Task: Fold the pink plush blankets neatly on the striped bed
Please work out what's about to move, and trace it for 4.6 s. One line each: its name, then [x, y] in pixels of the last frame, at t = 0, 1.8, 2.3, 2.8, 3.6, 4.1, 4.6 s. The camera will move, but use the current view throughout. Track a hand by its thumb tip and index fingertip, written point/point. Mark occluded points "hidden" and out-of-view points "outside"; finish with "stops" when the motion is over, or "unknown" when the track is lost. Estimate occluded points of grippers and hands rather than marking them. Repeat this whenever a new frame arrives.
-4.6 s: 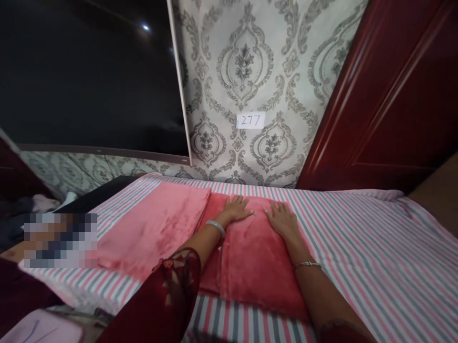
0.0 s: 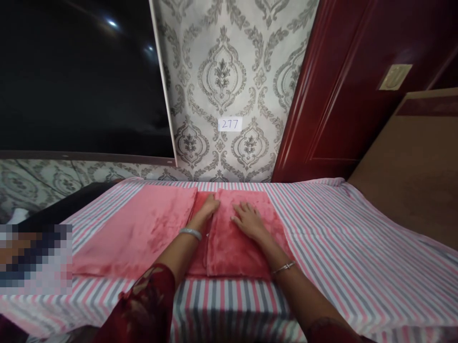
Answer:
right hand: [232, 219]/[232, 207] [229, 224]/[229, 212] [229, 224]/[229, 212] [229, 224]/[229, 212] [228, 222]/[229, 211] [239, 237]/[240, 219] [240, 236]/[240, 219]

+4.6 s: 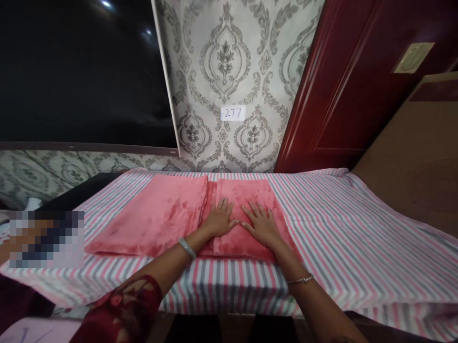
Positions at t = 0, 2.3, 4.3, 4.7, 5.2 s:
pink plush blanket: [199, 214] [156, 217] [193, 231] [197, 231] [202, 243]
left hand: [238, 222]/[232, 204] [139, 194]/[142, 187] [155, 223]/[144, 216] unknown
right hand: [241, 222]/[242, 207] [204, 205]/[206, 199] [191, 320]/[179, 272] [203, 296]/[176, 279] [282, 253]/[264, 229]

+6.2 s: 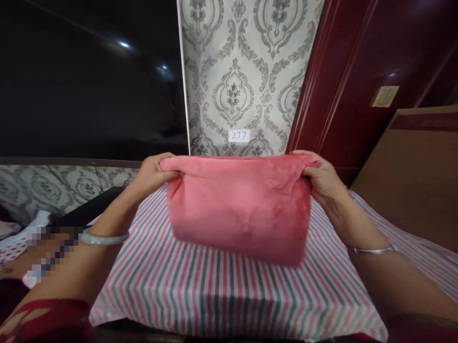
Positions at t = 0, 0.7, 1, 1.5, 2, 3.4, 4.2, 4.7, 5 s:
pink plush blanket: [240, 205] [233, 231] [231, 231] [233, 231] [232, 230] [230, 233] [232, 227] [233, 232] [227, 232]
left hand: [181, 168]/[180, 164] [182, 255]/[182, 248] [190, 255]/[186, 246] [194, 255]/[193, 255] [187, 258]/[183, 265] [189, 199]/[189, 203] [184, 244]/[186, 245] [179, 248]/[177, 248] [220, 216]/[213, 202]
right hand: [296, 168]/[293, 154] [297, 253]/[290, 243] [288, 247]/[285, 242] [282, 242]/[284, 244] [283, 243]/[285, 243] [261, 203]/[262, 199] [284, 240]/[281, 224] [292, 242]/[290, 231] [242, 208]/[244, 193]

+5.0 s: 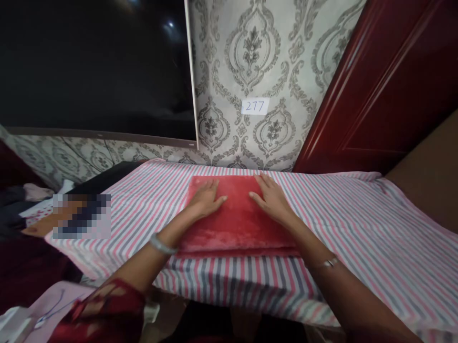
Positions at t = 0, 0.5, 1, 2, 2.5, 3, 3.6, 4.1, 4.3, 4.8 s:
pink plush blanket: [235, 214] [235, 214] [235, 214] [244, 210] [242, 206] [240, 209] [236, 215] [234, 215] [236, 217] [233, 214]
left hand: [225, 196]/[218, 181] [222, 194]/[213, 184] [215, 188]/[202, 182] [223, 212]/[223, 202] [219, 227]/[220, 214] [220, 228]/[220, 215] [184, 240]/[178, 249] [175, 233]/[175, 243] [180, 240]/[173, 255] [193, 194]/[187, 205]
right hand: [250, 189]/[254, 174] [238, 194]/[241, 186] [239, 191]/[240, 183] [305, 231]/[296, 223] [304, 235]/[288, 225] [292, 224]/[284, 221] [289, 234]/[279, 228] [298, 226]/[296, 225] [296, 231]/[291, 226] [274, 205]/[274, 205]

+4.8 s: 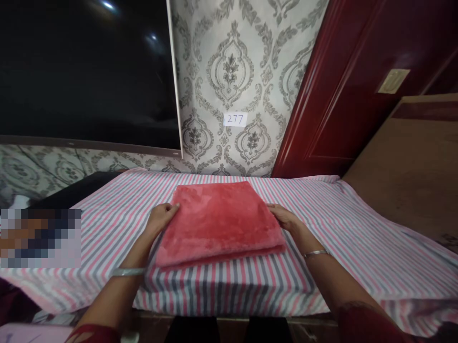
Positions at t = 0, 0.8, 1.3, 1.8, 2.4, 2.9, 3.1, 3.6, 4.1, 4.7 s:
pink plush blanket: [218, 219] [216, 223] [217, 228] [217, 224] [217, 218] [213, 217] [215, 218] [215, 218] [219, 209] [217, 220]
left hand: [178, 203]/[172, 215] [180, 186]/[175, 195] [179, 185]/[178, 192] [180, 185]/[179, 195] [180, 206]/[174, 213] [175, 252]/[173, 240] [168, 249]/[168, 243] [171, 258]/[162, 230] [178, 175]/[160, 163] [199, 215]/[201, 206]
right hand: [256, 210]/[256, 209] [247, 193]/[251, 196] [244, 189]/[246, 189] [244, 190]/[248, 193] [256, 204]/[259, 204] [275, 237]/[272, 232] [278, 229]/[280, 230] [279, 243]/[278, 217] [255, 170]/[260, 153] [243, 208]/[240, 197]

